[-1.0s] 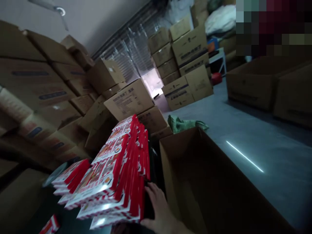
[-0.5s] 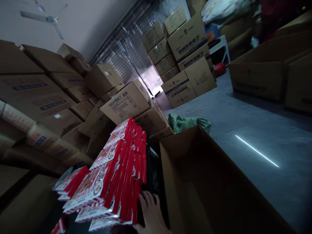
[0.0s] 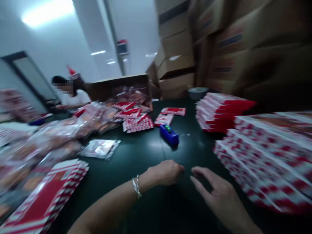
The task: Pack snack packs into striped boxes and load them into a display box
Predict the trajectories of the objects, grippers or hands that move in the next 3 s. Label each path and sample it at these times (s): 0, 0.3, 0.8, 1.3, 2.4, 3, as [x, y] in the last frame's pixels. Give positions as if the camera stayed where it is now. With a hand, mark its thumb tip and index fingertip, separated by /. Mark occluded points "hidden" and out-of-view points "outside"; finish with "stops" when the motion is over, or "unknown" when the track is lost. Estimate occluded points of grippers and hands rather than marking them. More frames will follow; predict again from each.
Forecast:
red and white striped window box: [125, 106] [125, 106] [122, 107] hidden [176, 183] [174, 189]
clear plastic snack pack: [100, 149] [91, 144] [95, 141] [102, 148] [126, 188] [121, 202]
left hand: [177, 174]/[182, 175] [117, 139]/[119, 141] [97, 139]/[99, 140] [101, 149]/[105, 141] [118, 161]/[115, 152] [123, 180]/[130, 171]
right hand: [193, 179]/[191, 173] [139, 127]/[139, 125] [121, 108]/[124, 105] unknown

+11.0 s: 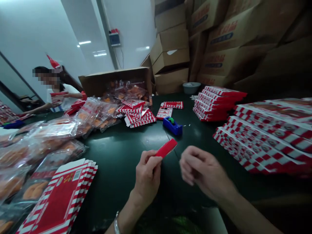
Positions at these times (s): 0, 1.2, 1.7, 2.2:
red and white striped window box: [163, 153] [169, 197] [202, 168] [208, 164]
left hand: [157, 160]/[164, 159] [162, 173]/[160, 165] [189, 159]/[181, 152] [198, 169]/[205, 171]
right hand: [187, 148]/[193, 158] [172, 198]/[168, 176] [234, 141]/[234, 129] [250, 196]/[248, 176]

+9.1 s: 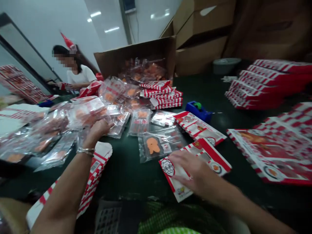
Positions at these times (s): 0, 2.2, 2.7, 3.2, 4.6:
red and white striped window box: [195, 168] [209, 172] [218, 178] [252, 202] [208, 181]
clear plastic snack pack: hidden hidden [158, 192] [138, 189] [157, 194]
right hand: [175, 173]/[167, 158] [234, 195]/[218, 176] [242, 202]/[214, 163] [267, 176]/[244, 169] [235, 196]/[210, 171]

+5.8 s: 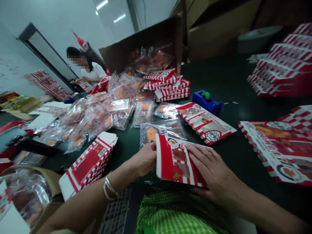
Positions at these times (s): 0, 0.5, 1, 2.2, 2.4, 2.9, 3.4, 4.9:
red and white striped window box: [181, 162] [189, 172] [197, 185] [200, 187] [199, 190] [197, 170] [193, 164] [190, 166]
red and white striped window box: [206, 123] [206, 123] [206, 123] [206, 123] [206, 123] [206, 123] [166, 109] [163, 107]
left hand: [175, 153]/[176, 147] [173, 151]/[168, 137] [175, 155]/[180, 160] [179, 154]/[183, 155] [179, 162]/[185, 157] [177, 152]/[179, 156] [176, 149]/[180, 154] [174, 144]/[174, 143]
right hand: [193, 177]/[184, 151] [204, 165]/[198, 146] [206, 156]/[206, 161] [212, 160]/[202, 156] [214, 168]/[205, 161] [216, 139]/[207, 135] [167, 126]/[167, 110] unknown

